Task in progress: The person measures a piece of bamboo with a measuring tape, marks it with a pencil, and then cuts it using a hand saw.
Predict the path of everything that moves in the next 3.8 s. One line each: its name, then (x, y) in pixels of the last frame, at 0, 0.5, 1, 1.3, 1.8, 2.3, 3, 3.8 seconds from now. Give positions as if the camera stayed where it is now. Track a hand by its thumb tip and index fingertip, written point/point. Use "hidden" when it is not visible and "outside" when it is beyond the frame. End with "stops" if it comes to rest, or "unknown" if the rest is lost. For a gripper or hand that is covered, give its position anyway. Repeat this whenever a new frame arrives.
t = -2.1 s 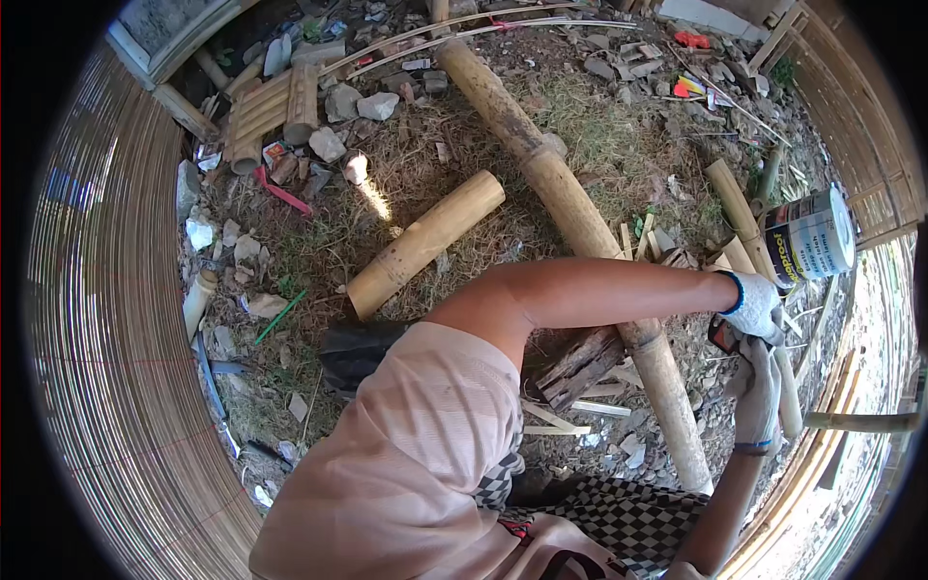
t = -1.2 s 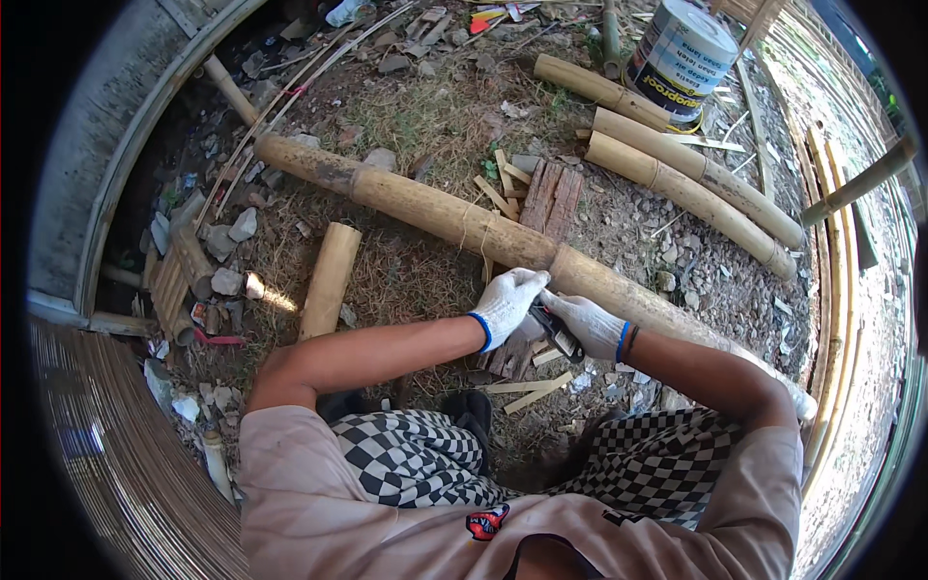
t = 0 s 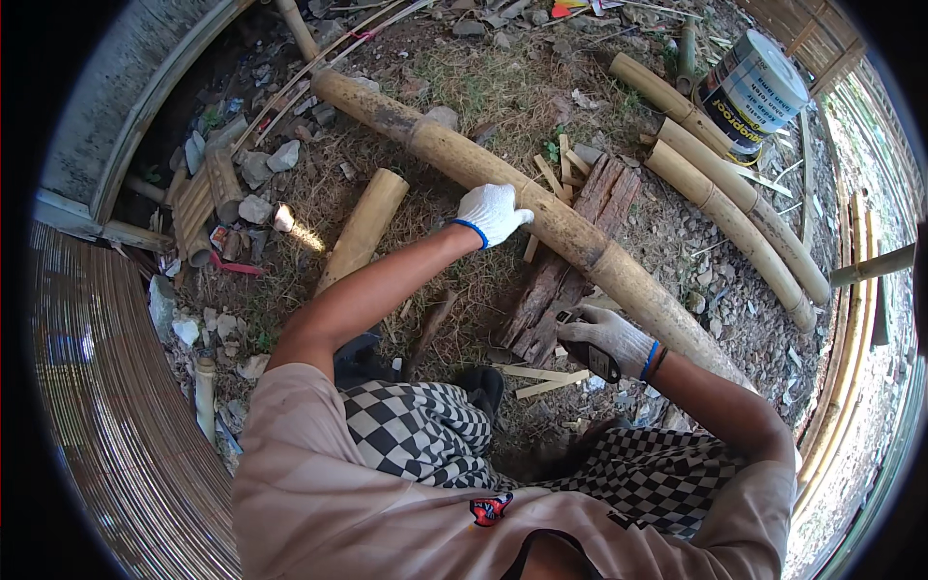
black and orange tape measure: (586, 348) (569, 311) (569, 289) (551, 274) (631, 343) (621, 303) (578, 239) (573, 241)
thin marking pencil: (525, 212) (521, 269) (562, 270) hidden hidden hidden hidden hidden
left hand: (527, 217)/(497, 209) (517, 278)/(505, 268) (562, 281)/(550, 278) (534, 255)/(535, 250) (319, 99)/(325, 90) (378, 99)/(391, 103) (401, 98)/(416, 106) (395, 101)/(408, 108)
right hand: (559, 331)/(559, 327) (551, 323)/(566, 296) (538, 302)/(558, 276) (530, 287)/(543, 275) (624, 344)/(623, 335) (598, 280)/(598, 294) (543, 242)/(546, 233) (549, 243)/(545, 233)

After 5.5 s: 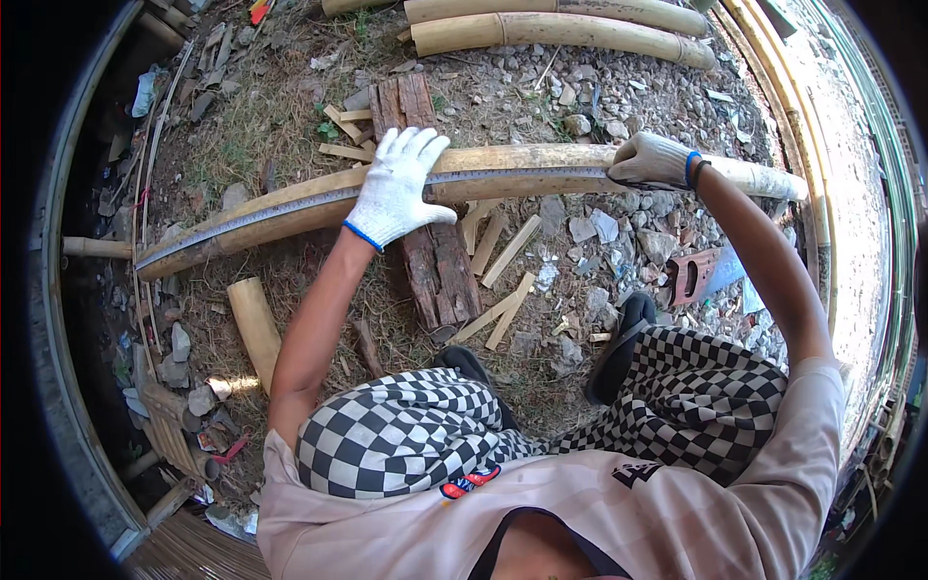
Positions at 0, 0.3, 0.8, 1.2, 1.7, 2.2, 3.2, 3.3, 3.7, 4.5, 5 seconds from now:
black and orange tape measure: (638, 174) (638, 173) (637, 168) (635, 159) (652, 166) (653, 163) (573, 204) (573, 202) (551, 221) (542, 217) (549, 220)
left hand: (447, 211)/(440, 135) (499, 195)/(497, 140) (501, 174)/(499, 137) (501, 173)/(497, 134) (499, 174)/(496, 135) (498, 169)/(496, 132) (494, 167)/(497, 131) (494, 168)/(496, 132) (496, 168)/(496, 134) (495, 168)/(496, 136) (501, 170)/(504, 141)
right hand: (614, 174)/(618, 174) (614, 173)/(621, 175) (614, 170)/(619, 169) (614, 163)/(618, 163) (631, 167)/(636, 168) (629, 161)/(636, 160) (535, 184)/(538, 149) (536, 184)/(537, 147) (538, 186)/(535, 153) (544, 204)/(541, 164) (541, 201)/(548, 169)

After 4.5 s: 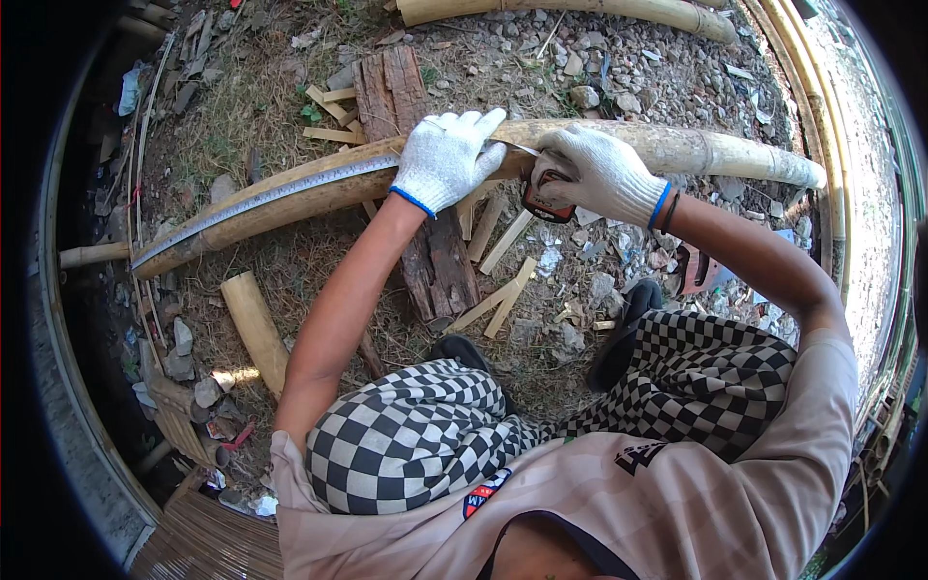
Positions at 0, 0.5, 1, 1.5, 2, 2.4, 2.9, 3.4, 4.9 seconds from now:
black and orange tape measure: (548, 200) (556, 204) (587, 190) (574, 137) (549, 136) (541, 134) (500, 121) (597, 74) (692, 312)
thin marking pencil: (528, 151) (531, 149) (543, 139) hidden hidden hidden hidden hidden hidden
left hand: (498, 148)/(498, 112) (504, 150)/(507, 118) (516, 146)/(515, 113) (508, 147)/(509, 108) (501, 148)/(501, 114) (506, 154)/(502, 113) (500, 148)/(452, 69) (512, 145)/(461, 74) (485, 148)/(456, 124)
right hand: (551, 188)/(547, 144) (548, 185)/(555, 149) (559, 162)/(562, 139) (533, 127)/(533, 124) (511, 133)/(518, 127) (501, 134)/(520, 128) (489, 133)/(493, 126) (569, 70)/(574, 71) (679, 274)/(671, 279)

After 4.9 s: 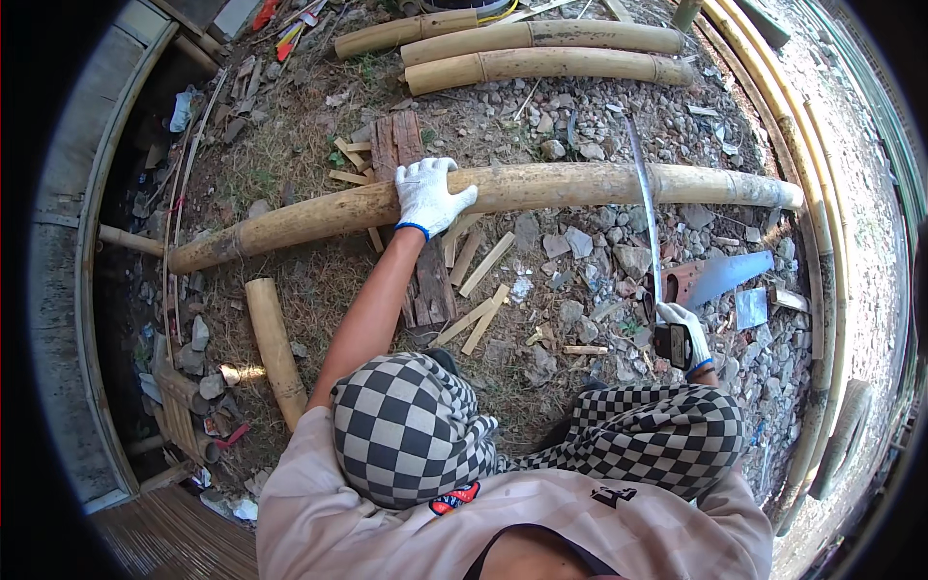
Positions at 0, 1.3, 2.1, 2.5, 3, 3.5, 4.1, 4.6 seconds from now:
hand saw with wooden handle: (710, 277) (736, 271) (589, 160) (470, 208) (473, 209) (459, 236) (456, 242) (461, 229)
left hand: (470, 192)/(449, 173) (470, 204)/(456, 178) (488, 179)/(474, 168) (479, 173)/(465, 172) stops
right hand: (655, 305)/(649, 312) (688, 292)/(722, 271) (654, 292)/(648, 302) (496, 299)/(515, 297) (487, 299)/(506, 297) (484, 335)/(504, 336) (471, 343)/(486, 348) (482, 334)/(496, 340)

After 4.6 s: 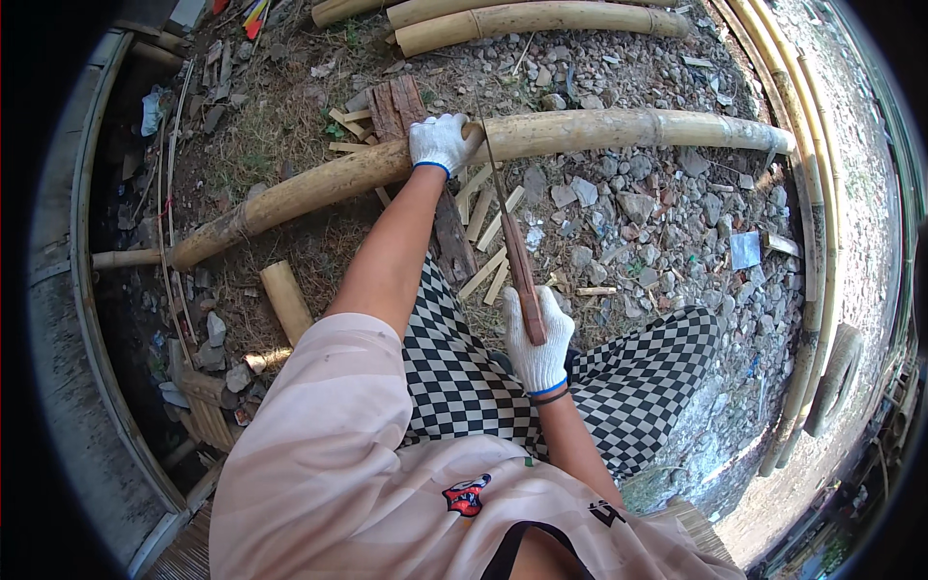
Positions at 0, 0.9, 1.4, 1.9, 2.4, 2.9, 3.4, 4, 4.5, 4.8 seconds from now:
hand saw with wooden handle: (506, 217) (507, 225) (512, 240) (500, 184) (496, 172) (511, 231) (497, 190) (487, 140) (499, 179) (513, 247)
left hand: (472, 128)/(461, 126) (470, 128)/(458, 128) (473, 128)/(461, 127) (475, 128)/(458, 130) (475, 126)/(459, 129) (472, 129)/(457, 130) (478, 127)/(461, 129) (463, 161)/(455, 120) stops
right hand: (506, 290)/(518, 293) (512, 299)/(520, 301) (512, 304)/(522, 306) (500, 264)/(512, 272) (497, 243)/(508, 252) (509, 293)/(516, 292) (498, 261)/(505, 262) (483, 196)/(495, 206) (497, 248)/(511, 250) (513, 318)/(520, 318)

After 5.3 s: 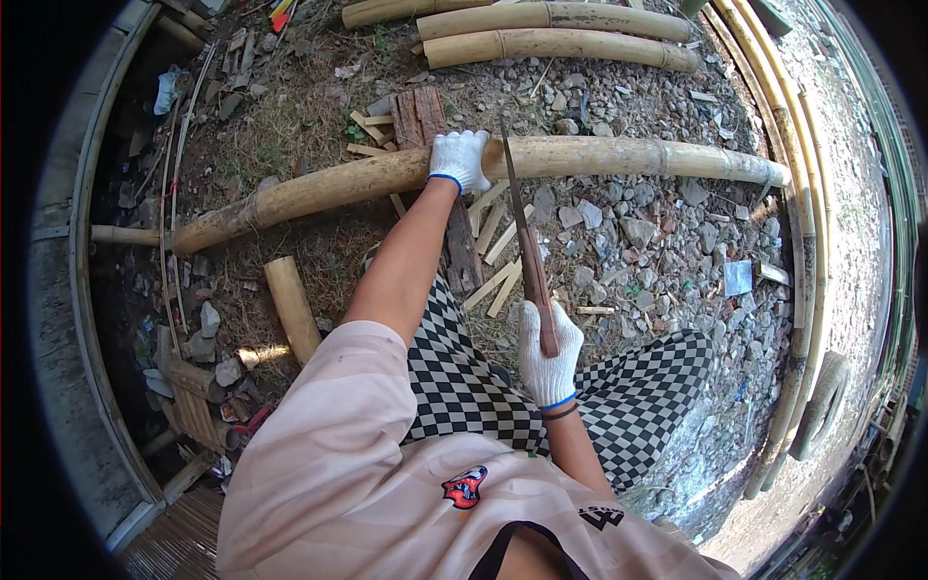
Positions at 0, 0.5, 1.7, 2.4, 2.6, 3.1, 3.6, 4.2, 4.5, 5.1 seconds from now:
hand saw with wooden handle: (523, 229) (522, 212) (520, 237) (524, 147) (517, 241) (504, 212) (520, 164) (519, 170) (538, 137) (516, 190)
long thick bamboo pole: (435, 165) (433, 166) (426, 164) (442, 163) (425, 161) (419, 160) (442, 155) (434, 161) (455, 151) (427, 163)
right hand: (524, 294)/(529, 299) (523, 275)/(527, 283) (513, 294)/(521, 291) (514, 193)/(519, 209) (508, 299)/(513, 298) (512, 270)/(515, 269) (502, 220)/(507, 228) (516, 223)/(517, 235) (514, 189)/(514, 205) (515, 245)/(518, 251)

